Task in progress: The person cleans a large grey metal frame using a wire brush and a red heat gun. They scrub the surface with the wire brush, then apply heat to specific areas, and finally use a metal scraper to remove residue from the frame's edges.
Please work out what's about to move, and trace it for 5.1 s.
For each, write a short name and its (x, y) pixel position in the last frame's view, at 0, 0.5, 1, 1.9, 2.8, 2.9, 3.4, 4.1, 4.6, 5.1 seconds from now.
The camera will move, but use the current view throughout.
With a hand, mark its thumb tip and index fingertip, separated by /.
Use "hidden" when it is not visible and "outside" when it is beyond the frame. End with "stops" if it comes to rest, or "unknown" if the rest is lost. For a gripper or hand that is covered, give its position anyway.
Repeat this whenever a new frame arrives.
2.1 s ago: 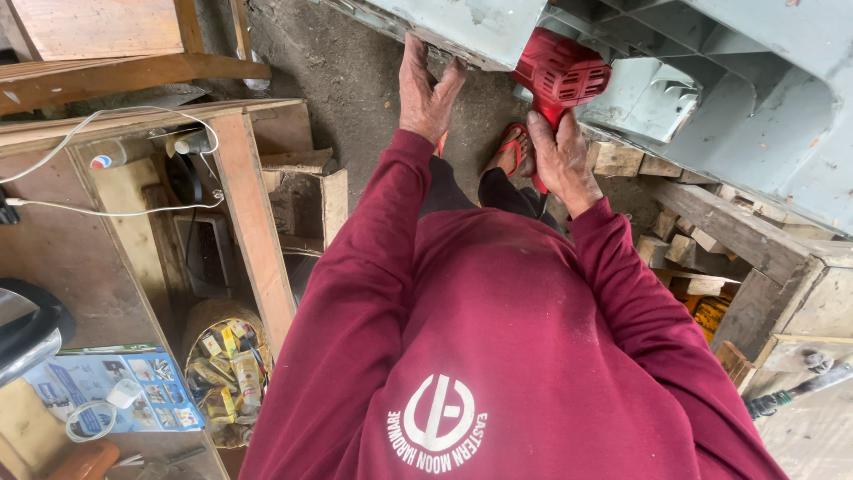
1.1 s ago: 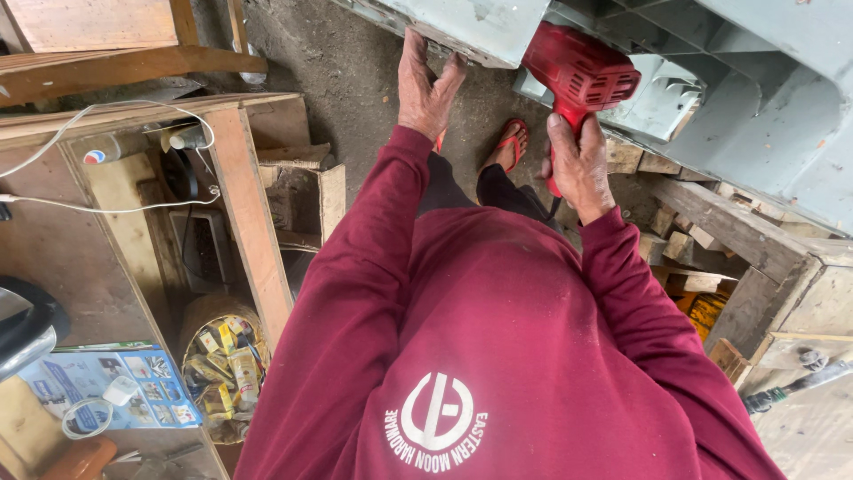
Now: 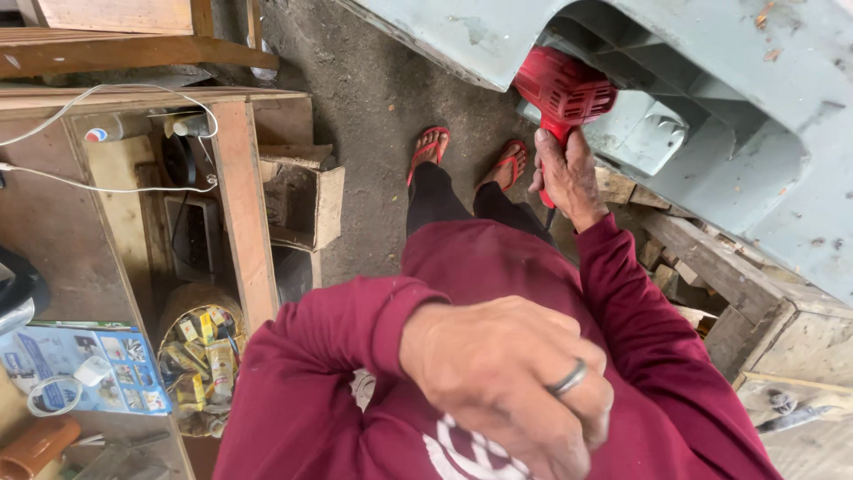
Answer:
red heat gun: (562, 93) (571, 85) (555, 95) (539, 102) (508, 110) (507, 111) (507, 110) (519, 111) (517, 124) (523, 126)
left hand: outside/(560, 471) (658, 474)/(675, 469) (566, 139)/(547, 111) (548, 142)/(543, 119) (513, 156)/(519, 144) (514, 159)/(519, 148) (513, 160)/(519, 162) (524, 162)/(524, 134) (514, 150)/(515, 142) (522, 164)/(513, 127)
right hand: (540, 134)/(541, 132) (549, 131)/(548, 129) (542, 135)/(543, 132) (532, 164)/(534, 138) (580, 65)/(569, 76) (593, 60)/(578, 70) (596, 60)/(577, 66) (604, 66)/(581, 68) stops

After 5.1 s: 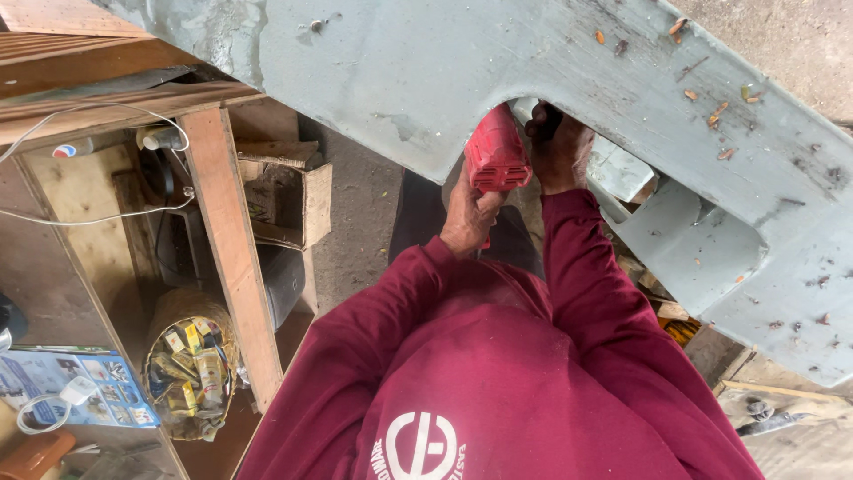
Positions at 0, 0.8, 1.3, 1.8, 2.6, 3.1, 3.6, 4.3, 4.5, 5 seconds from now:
left hand: (496, 190)/(487, 150) (488, 173)/(492, 149) (487, 175)/(496, 156) (494, 182)/(496, 155) (479, 154)/(499, 168) (497, 166)/(500, 163) (503, 180)/(508, 162) (506, 175)/(508, 166) (504, 177)/(505, 172) (500, 189)/(493, 167)

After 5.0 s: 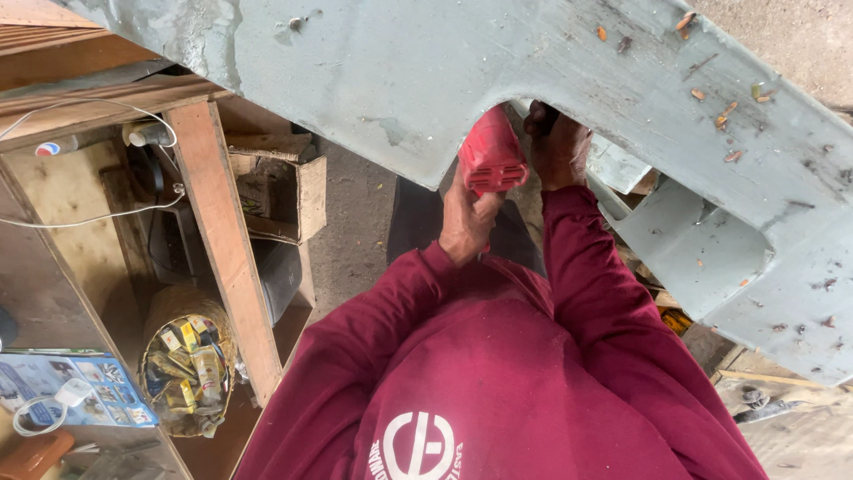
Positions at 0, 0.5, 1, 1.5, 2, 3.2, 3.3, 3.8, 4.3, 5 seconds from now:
red heat gun: (492, 152) (503, 149) (495, 135) (485, 141) (492, 191) outside outside (679, 465) stops
green-handled metal scraper tool: (762, 412) (762, 412) (762, 412) (762, 412) (762, 412) (762, 412) (762, 412) (762, 412) (762, 412) (736, 435)
left hand: (498, 185)/(491, 162) (508, 189)/(492, 156) (505, 184)/(496, 154) (503, 194)/(497, 162) (488, 261)/(502, 247) (547, 424)/(545, 412) (552, 460)/(543, 448) outside/(638, 477) (668, 470)/(673, 456) (705, 450)/(699, 440)
right hand: (575, 86)/(553, 88) (566, 85)/(548, 91) (543, 100)/(540, 99) (525, 147)/(525, 135) (485, 271)/(491, 241) outside outside outside (680, 479)/outside (713, 443)/(721, 445)

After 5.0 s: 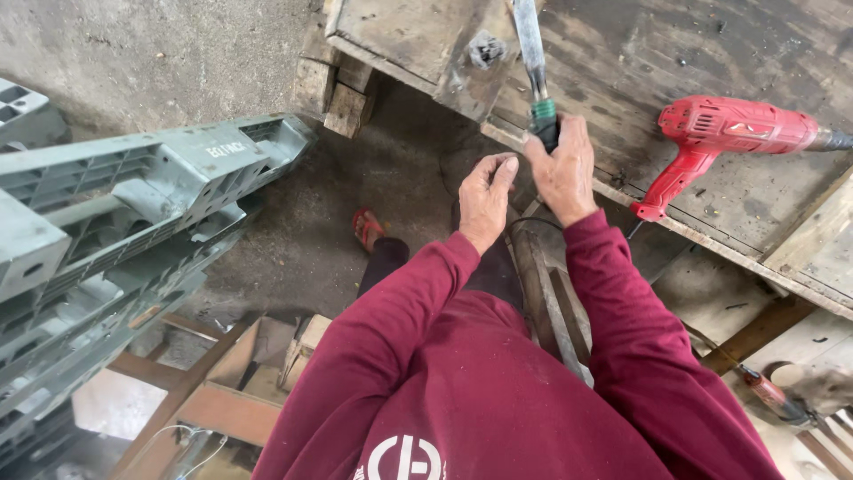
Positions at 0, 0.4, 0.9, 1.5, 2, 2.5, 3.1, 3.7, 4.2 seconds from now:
green-handled metal scraper tool: (540, 93) (396, 234) (215, 331) (111, 293) (89, 301) (104, 295) stops
left hand: (511, 166)/(513, 162) (397, 288)/(407, 287) (158, 328)/(158, 322) (70, 326)/(58, 343) (76, 327)/(77, 326) outside outside (66, 335)/(61, 336) (92, 316)/(89, 313)
right hand: (528, 140)/(551, 121) (402, 288)/(416, 258) (232, 363)/(231, 333) (122, 310)/(112, 287) (101, 318)/(73, 299) (110, 313)/(94, 289) (105, 317)/(87, 295) (108, 316)/(89, 293) (119, 319)/(99, 295)

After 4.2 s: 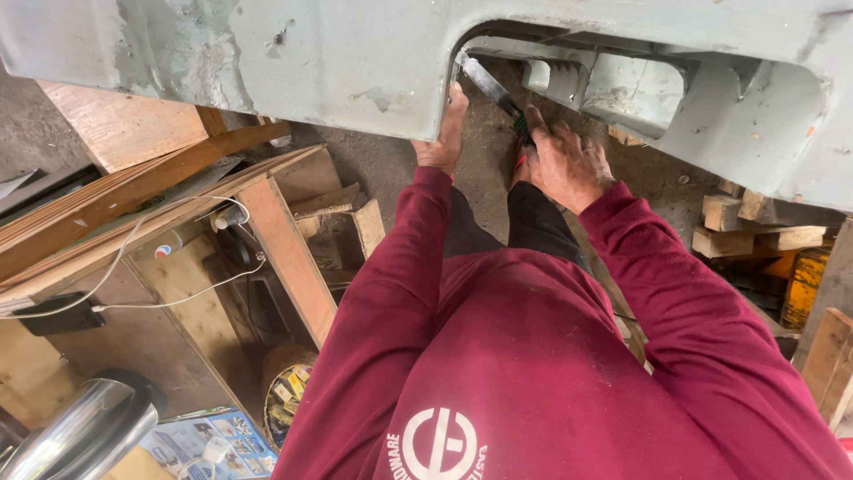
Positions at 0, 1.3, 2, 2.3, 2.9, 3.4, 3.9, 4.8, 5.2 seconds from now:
green-handled metal scraper tool: (507, 103) (506, 120) (515, 111) (514, 104) (504, 114) (513, 104) (505, 116) stops
left hand: (461, 94)/(457, 84) (461, 109)/(414, 82) (456, 99)/(384, 84) (455, 104)/(394, 81) (454, 99)/(390, 80) (456, 101)/(397, 81) (457, 106)/(403, 90) (456, 106)/(415, 84) (460, 110)/(418, 89)

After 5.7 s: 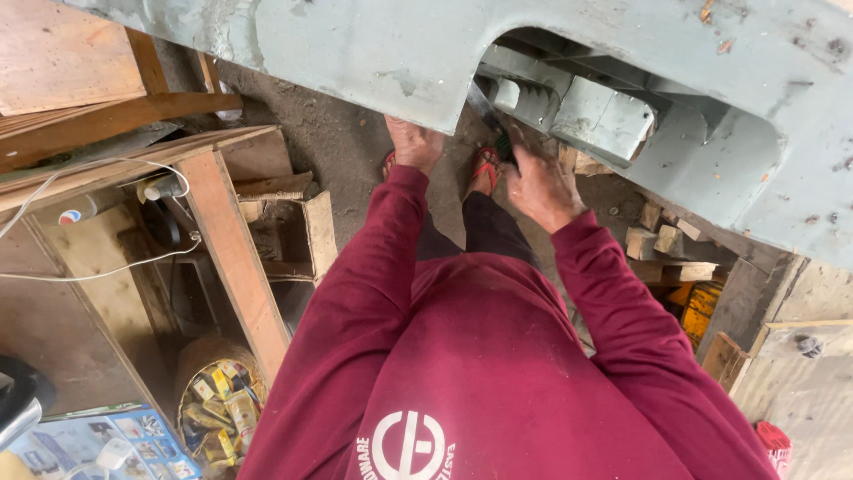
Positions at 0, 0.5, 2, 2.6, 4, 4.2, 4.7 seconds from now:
green-handled metal scraper tool: (493, 123) (495, 110) (490, 121) (484, 127) (472, 152) (483, 145) (481, 141)
left hand: (410, 95)/(407, 78) (402, 95)/(415, 80) (445, 107)/(437, 90) (438, 120)/(438, 102) (406, 123)/(438, 100) (399, 126)/(434, 102) (396, 125)/(428, 100)
right hand: (508, 169)/(518, 125) (511, 150)/(515, 106) (505, 164)/(514, 118) (495, 167)/(506, 125) (476, 187)/(482, 159) (482, 190)/(498, 159) (479, 181)/(496, 146)

